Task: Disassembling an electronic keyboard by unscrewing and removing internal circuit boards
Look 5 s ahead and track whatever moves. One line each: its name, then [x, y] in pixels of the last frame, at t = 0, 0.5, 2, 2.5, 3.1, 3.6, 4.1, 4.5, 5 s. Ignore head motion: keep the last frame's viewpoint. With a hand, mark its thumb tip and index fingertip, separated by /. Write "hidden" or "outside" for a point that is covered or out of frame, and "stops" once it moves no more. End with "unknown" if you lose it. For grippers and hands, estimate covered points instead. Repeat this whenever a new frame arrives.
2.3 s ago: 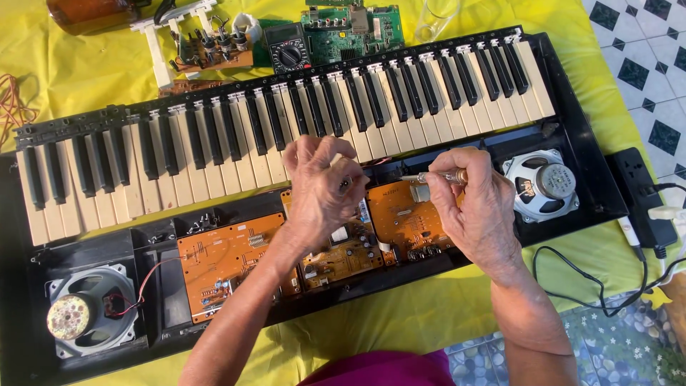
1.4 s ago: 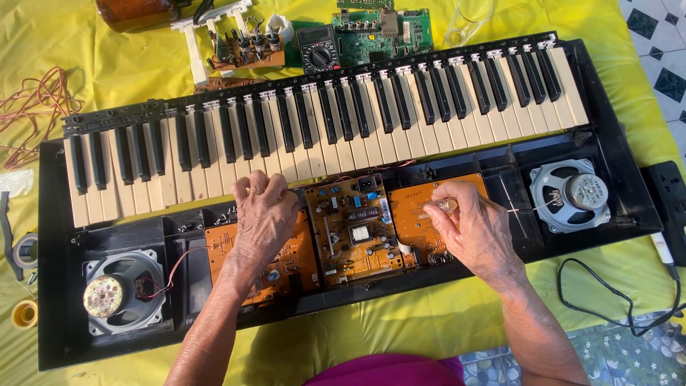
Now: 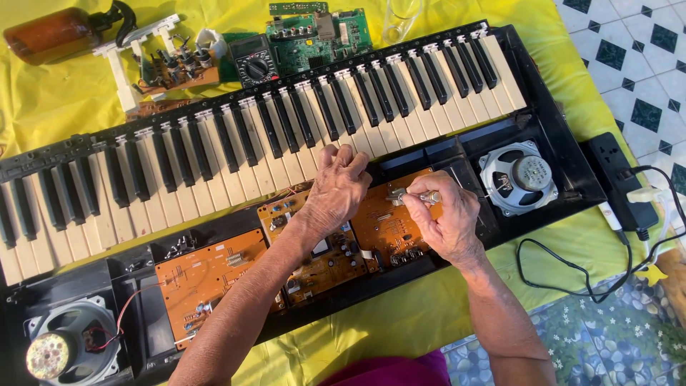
small clear-handled screwdriver: [413, 197] [419, 198] [408, 215] [401, 211] [396, 225] [395, 221] [387, 228] [387, 225] [389, 219]
left hand: [363, 179]/[358, 185] [363, 177]/[360, 184] [391, 230]/[382, 224] [386, 229]/[380, 222] [390, 230]/[384, 224] [394, 235]/[393, 212] [394, 236]/[383, 228] [395, 235]/[389, 220] [388, 230]/[388, 216]
right hand: [405, 194]/[415, 190] [411, 193]/[419, 190] [389, 215]/[395, 212] [386, 217]/[394, 199] [393, 228]/[385, 215] [403, 221]/[399, 206] [394, 234]/[380, 215] [394, 228]/[379, 210] [389, 229]/[380, 207]

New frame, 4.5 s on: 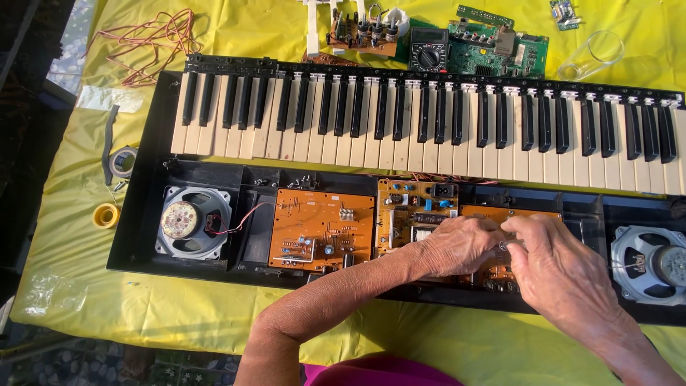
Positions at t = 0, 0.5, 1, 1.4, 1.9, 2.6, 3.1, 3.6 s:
small clear-handled screwdriver: [505, 244] [507, 240] [509, 236] [526, 239] [553, 244] [573, 261] [590, 220] hidden
left hand: [504, 258]/[500, 241] [493, 251]/[497, 238] [501, 253]/[491, 240] [493, 241]/[488, 237] [480, 217]/[482, 223] [503, 212]/[506, 214] [559, 229]/[558, 224] [555, 223]/[554, 221]
right hand: [517, 249]/[514, 225] [510, 249]/[514, 223] [510, 248]/[515, 224] [512, 246]/[499, 231] [564, 241]/[567, 229] [589, 254]/[587, 246] [611, 222]/[614, 215] [621, 212]/[624, 206]

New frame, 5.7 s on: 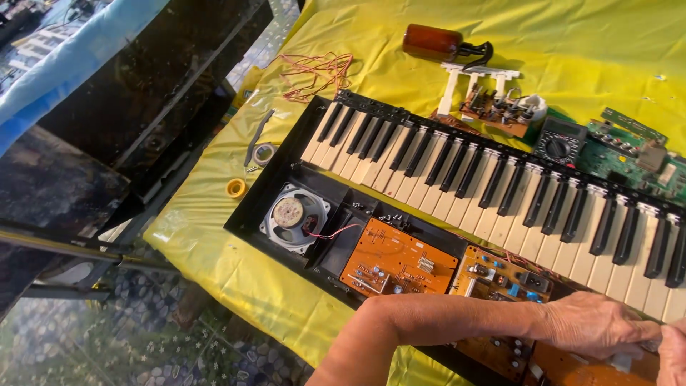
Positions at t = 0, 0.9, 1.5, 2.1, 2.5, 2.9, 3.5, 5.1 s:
small clear-handled screwdriver: [653, 345] [657, 346] [650, 347] [654, 347] [652, 343] [643, 335] [660, 336] outside
left hand: [636, 356]/[645, 339] [633, 353]/[665, 336] [636, 356]/[636, 342] [633, 345]/[643, 334] [635, 353]/[630, 337] [631, 346]/[625, 343] [614, 337]/[613, 329] [642, 294]/[631, 299]

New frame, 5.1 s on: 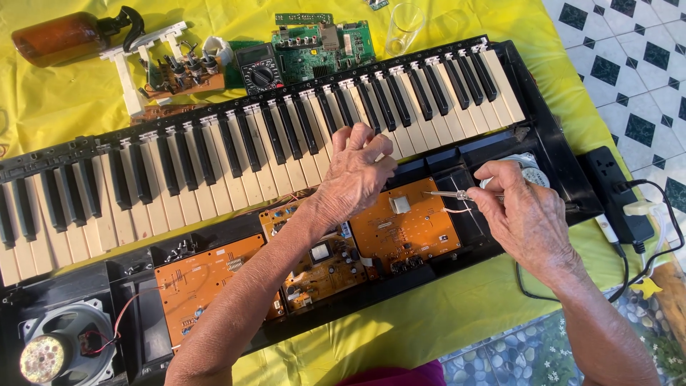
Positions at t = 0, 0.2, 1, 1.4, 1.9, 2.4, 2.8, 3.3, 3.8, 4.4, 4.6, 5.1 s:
small clear-handled screwdriver: [466, 195] [469, 182] [462, 184] [458, 179] [450, 174] [456, 172] [460, 170] [460, 171] [455, 171] [465, 173] [486, 180] [460, 201]
left hand: [376, 156]/[372, 166] [412, 183]/[429, 176] [447, 186]/[439, 187] [453, 184]/[447, 183] [450, 180]/[442, 178] [450, 180]/[443, 178] [450, 181]/[443, 179] [449, 183]/[442, 180] [436, 180]/[436, 181] [430, 181]/[437, 180] [438, 173]/[432, 176] [369, 189]/[367, 195]
right hand: [474, 194]/[486, 173] [474, 183]/[483, 173] [470, 181]/[476, 178] [464, 171]/[470, 169] [458, 166]/[465, 165] [459, 166]/[452, 150] [457, 157]/[470, 153] [461, 158]/[459, 143] [460, 164]/[447, 149] [472, 175]/[466, 151] [490, 186]/[487, 163] [464, 209]/[463, 199]

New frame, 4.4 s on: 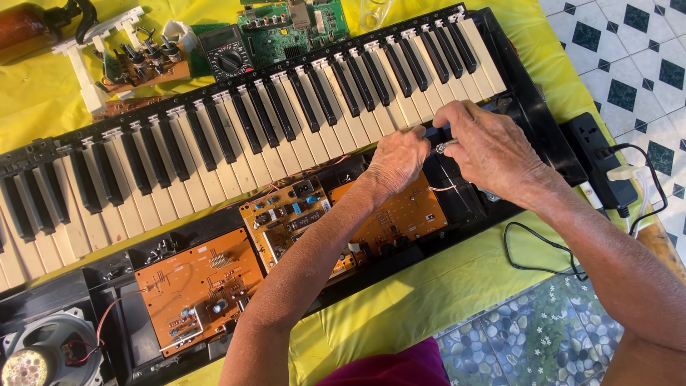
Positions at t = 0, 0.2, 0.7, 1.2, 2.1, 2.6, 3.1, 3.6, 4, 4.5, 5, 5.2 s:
small clear-handled screwdriver: [443, 147] [463, 152] [439, 176] [453, 190] [441, 196] [440, 194] [431, 191] stops
left hand: [411, 158]/[418, 157] [418, 150]/[412, 154] [348, 171]/[346, 177] [410, 181]/[413, 184] [436, 201]/[435, 199] [432, 201]/[428, 200] [437, 197]/[426, 201] [435, 200]/[425, 195] [426, 202]/[416, 198] [428, 204]/[414, 197] [425, 205]/[410, 197] [423, 202]/[410, 196]
right hand: [450, 148]/[442, 124] [468, 158]/[463, 135] [444, 184]/[442, 174] [461, 190]/[459, 188] [448, 196]/[450, 198] [447, 186]/[451, 193] [437, 185]/[442, 185] [439, 186]/[460, 189] [426, 186]/[439, 180] [437, 180]/[444, 174] [440, 181]/[436, 174] [435, 180]/[434, 168]

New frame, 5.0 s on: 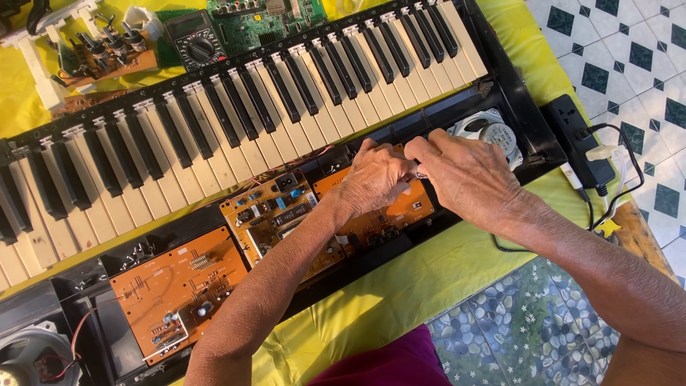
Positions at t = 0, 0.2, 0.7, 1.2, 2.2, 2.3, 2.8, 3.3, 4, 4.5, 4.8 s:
small clear-handled screwdriver: [420, 175] [419, 175] [418, 176] [416, 177] [448, 179] [446, 185] [436, 188] [445, 204] [433, 213] stops
left hand: [411, 193]/[396, 185] [409, 190]/[396, 184] [407, 194]/[400, 180] [402, 177]/[398, 185] [403, 179]/[402, 172] [388, 167]/[386, 168] [334, 156]/[336, 163] [424, 198]/[431, 196] [430, 228]/[431, 215] [438, 227]/[432, 219] [437, 226]/[430, 220]
right hand: [426, 168]/[422, 161] [421, 167]/[419, 155] [418, 174]/[417, 166] [402, 181]/[422, 156] [452, 179]/[454, 174] [454, 185]/[451, 182] [443, 195]/[444, 185] [453, 208]/[459, 199] [448, 215]/[455, 214] stops

